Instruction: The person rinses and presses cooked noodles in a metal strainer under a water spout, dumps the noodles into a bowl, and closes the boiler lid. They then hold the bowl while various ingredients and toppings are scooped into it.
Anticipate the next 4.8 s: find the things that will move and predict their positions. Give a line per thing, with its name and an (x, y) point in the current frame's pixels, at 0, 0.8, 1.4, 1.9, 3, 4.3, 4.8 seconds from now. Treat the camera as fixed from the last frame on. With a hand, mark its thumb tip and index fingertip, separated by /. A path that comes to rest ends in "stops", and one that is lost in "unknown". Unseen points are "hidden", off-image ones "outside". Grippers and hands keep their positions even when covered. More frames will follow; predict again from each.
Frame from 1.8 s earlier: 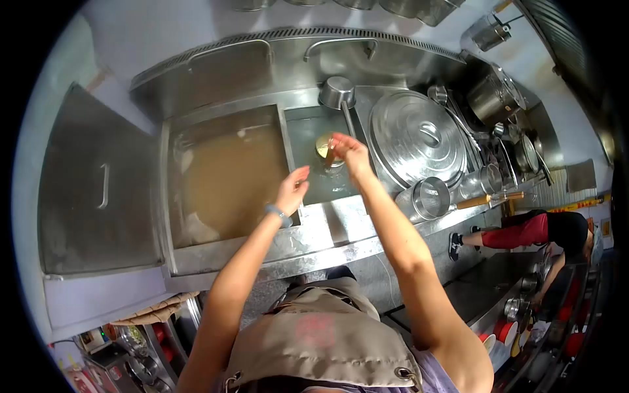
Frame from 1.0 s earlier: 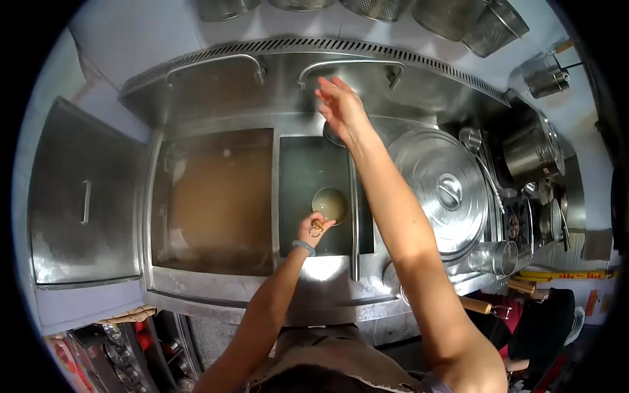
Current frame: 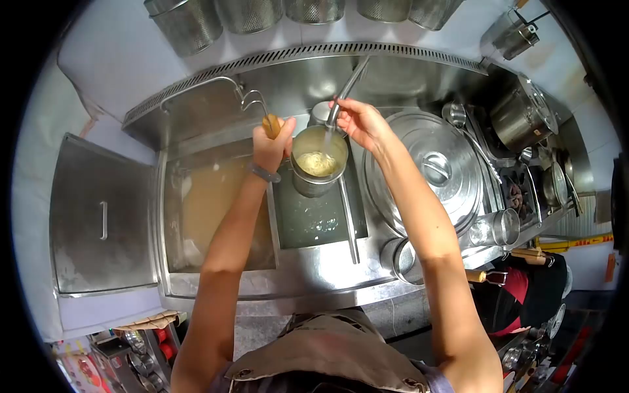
metal noodle strainer with wooden handle: (318, 159) (312, 150) (310, 151) (324, 150) (331, 146) (325, 167) (325, 164)
curved steel swivel water spout: (347, 88) (334, 85) (329, 86) (357, 89) (353, 88) (365, 91) (362, 92)
long-handled steel water ladle: (341, 182) (345, 140) (356, 146) stops
left hand: (292, 118)/(284, 137) (272, 107)/(269, 129) (283, 112)/(276, 134) (301, 115)/(297, 133) (305, 110)/(299, 125) (293, 113)/(286, 131) (297, 113)/(292, 128)
right hand: (341, 98)/(334, 98) (350, 242)/(361, 242) (314, 98)/(322, 101) (351, 97)/(352, 105) (343, 96)/(342, 108) (337, 102)/(340, 115) (334, 99)/(336, 112)

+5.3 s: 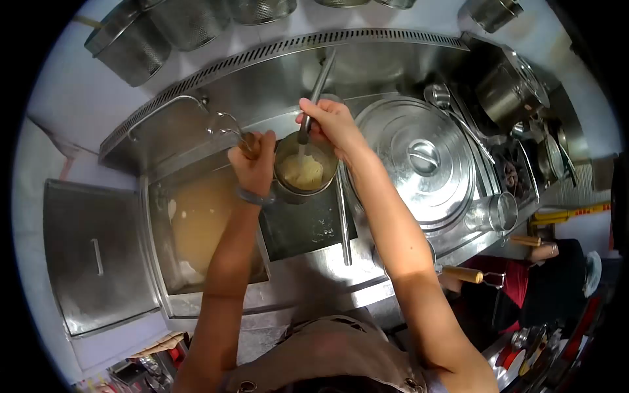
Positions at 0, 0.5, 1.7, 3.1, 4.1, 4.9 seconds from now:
metal noodle strainer with wooden handle: (305, 167) (299, 173) (282, 164) (280, 162) (289, 165) (292, 175)
left hand: (273, 134)/(266, 150) (269, 138)/(268, 148) (248, 144)/(244, 166) (251, 146)/(250, 164) (260, 145)/(254, 165) (268, 149)/(261, 168)

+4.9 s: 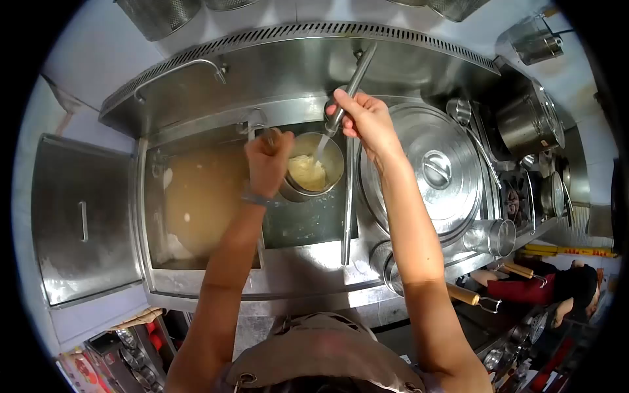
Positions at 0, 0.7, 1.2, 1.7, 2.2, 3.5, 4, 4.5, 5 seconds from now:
metal noodle strainer with wooden handle: (313, 166) (311, 164) (328, 156) (313, 155) (315, 149) (317, 156) (316, 156) (323, 140) (312, 154)
left hand: (291, 133)/(280, 153) (282, 140)/(268, 161) (293, 124)/(282, 144) (280, 140)/(268, 162) (281, 136)/(275, 155) (278, 125)/(268, 149) (279, 122)/(275, 141) (282, 109)/(276, 130) (279, 136)/(269, 158)

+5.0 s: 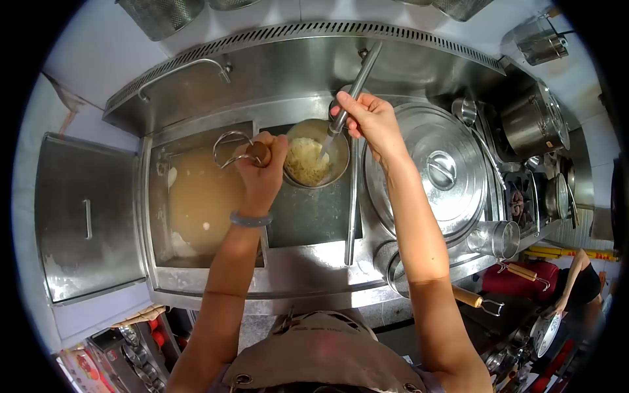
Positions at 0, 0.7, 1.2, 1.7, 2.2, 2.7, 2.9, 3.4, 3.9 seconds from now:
metal noodle strainer with wooden handle: (316, 154) (320, 157) (330, 148) (319, 154) (315, 149) (304, 162) (278, 200) (282, 228) (300, 254)
curved steel swivel water spout: (358, 84) (359, 85) (360, 83) (358, 82) (357, 82) (319, 69) (299, 39) (281, 53) (281, 53)
left hand: (283, 136)/(272, 158) (286, 140)/(281, 161) (299, 134)/(291, 153) (286, 121)/(281, 139) (279, 118)/(275, 135) (267, 157)/(265, 174) (248, 210)/(246, 222) (268, 253)/(263, 250) (315, 324)/(305, 311)
right hand: (340, 92)/(343, 105) (342, 94)/(342, 105) (343, 92)/(344, 107) (340, 91)/(341, 105) (342, 94)/(343, 106) (307, 75)/(315, 88) (267, 38)/(265, 46) (274, 105)/(267, 103) (310, 309)/(312, 290)

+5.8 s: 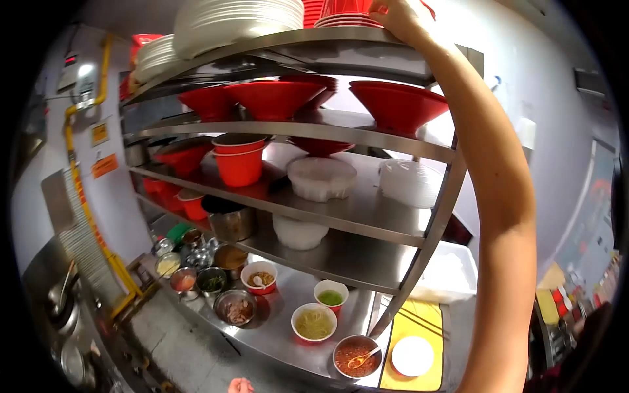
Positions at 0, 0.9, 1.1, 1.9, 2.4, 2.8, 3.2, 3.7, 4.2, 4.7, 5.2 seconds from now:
red paper bowl with white interior: (349, 6) outside outside (569, 331) outside outside hidden hidden hidden hidden hidden

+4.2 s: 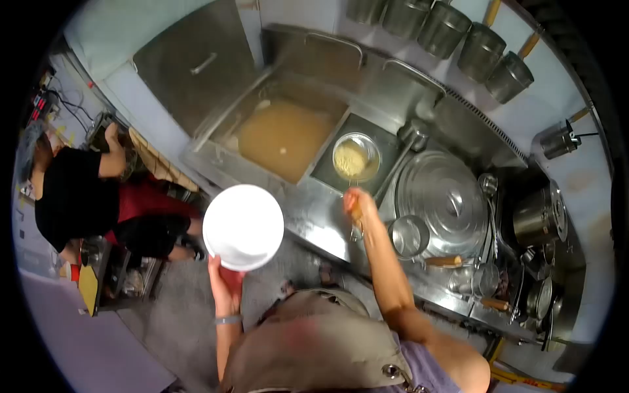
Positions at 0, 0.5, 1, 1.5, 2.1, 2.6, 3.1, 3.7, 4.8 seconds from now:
metal noodle strainer with wooden handle: (356, 158) (361, 146) (369, 146) (374, 138) (384, 134) (392, 135) stops
red paper bowl with white interior: (243, 227) (245, 226) (243, 228) (240, 226) (245, 225) (250, 225) (254, 224) (256, 223) (261, 224)
left hand: (214, 254)/(221, 238) (216, 252)/(224, 236) (216, 255)/(221, 237) (212, 253)/(216, 234) (217, 251)/(219, 232) (223, 250)/(224, 232) (227, 247)/(228, 230) (229, 246)/(232, 230) (234, 246)/(236, 230)
right hand: (350, 185)/(350, 192) (355, 174)/(357, 183) (367, 182)/(363, 183) (372, 180)/(365, 180) (381, 182)/(374, 179) (388, 185)/(381, 181) stops

